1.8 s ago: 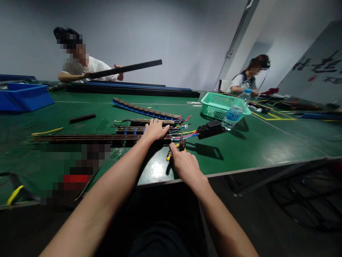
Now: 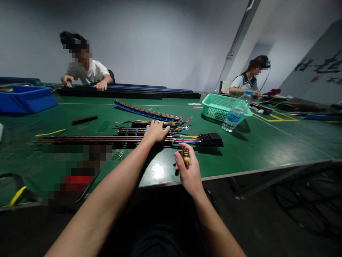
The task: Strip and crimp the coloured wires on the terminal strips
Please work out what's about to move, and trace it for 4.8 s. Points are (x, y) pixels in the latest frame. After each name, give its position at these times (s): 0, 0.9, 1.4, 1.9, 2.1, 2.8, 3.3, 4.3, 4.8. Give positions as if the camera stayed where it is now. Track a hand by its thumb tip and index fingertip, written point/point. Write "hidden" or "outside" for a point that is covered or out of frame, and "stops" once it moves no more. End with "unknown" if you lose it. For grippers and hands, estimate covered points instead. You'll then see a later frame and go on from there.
yellow-handled pliers: (185, 153) (192, 151) (186, 141) (182, 132) (176, 140) (193, 116) (179, 125) (200, 151) (185, 153)
right hand: (175, 153)/(177, 146) (185, 144)/(182, 149) unknown

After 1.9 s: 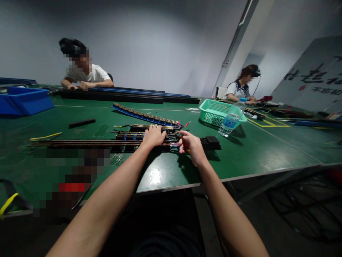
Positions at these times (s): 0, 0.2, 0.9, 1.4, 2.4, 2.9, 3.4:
yellow-handled pliers: (180, 137) (175, 144) (191, 121) (178, 130) (198, 155) (183, 157) (178, 155)
right hand: (183, 136)/(177, 133) (169, 153)/(164, 145) (201, 107)/(191, 115) (175, 129)/(172, 130) (210, 149)/(197, 143) (179, 158)/(175, 152) (164, 167)/(162, 159)

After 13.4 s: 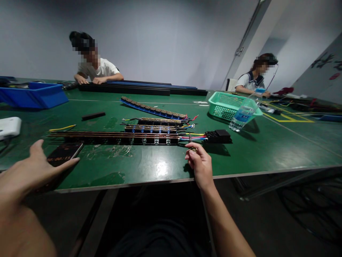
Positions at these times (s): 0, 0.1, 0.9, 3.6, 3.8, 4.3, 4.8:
yellow-handled pliers: (191, 149) (189, 149) (190, 150) (191, 153) (196, 152) (200, 148) (192, 151)
black smartphone: hidden (58, 162) (62, 162) hidden hidden hidden (53, 166)
right hand: (189, 150)/(186, 147) (184, 152)/(181, 149) (180, 151)/(182, 153) (183, 153)/(184, 145) (189, 151)/(188, 143) (198, 148)/(194, 144) (184, 152)/(183, 152)

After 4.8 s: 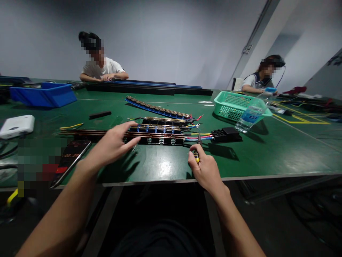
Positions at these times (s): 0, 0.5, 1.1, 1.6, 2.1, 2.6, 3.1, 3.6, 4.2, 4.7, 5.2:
yellow-handled pliers: (197, 152) (199, 152) (203, 162) (198, 129) (198, 130) (201, 119) (187, 126) (193, 136) (205, 157) (190, 150) (190, 151)
right hand: (189, 153)/(188, 153) (192, 152)/(193, 153) (194, 162)/(195, 153) (205, 119)/(196, 125) (198, 124)/(191, 127) (208, 104)/(200, 111) (185, 125)/(182, 126) unknown

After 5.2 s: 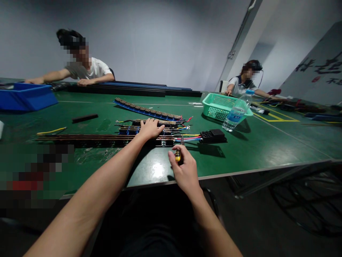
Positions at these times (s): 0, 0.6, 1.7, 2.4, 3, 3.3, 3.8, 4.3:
yellow-handled pliers: (178, 152) (182, 157) (179, 131) (192, 120) (175, 129) (181, 121) (194, 160) (179, 151)
right hand: (171, 151)/(173, 151) (176, 157)/(178, 149) (182, 125)/(175, 127) (198, 106)/(191, 111) (171, 128)/(170, 129) (184, 113)/(178, 116) (204, 161)/(193, 150) (166, 160)/(166, 153)

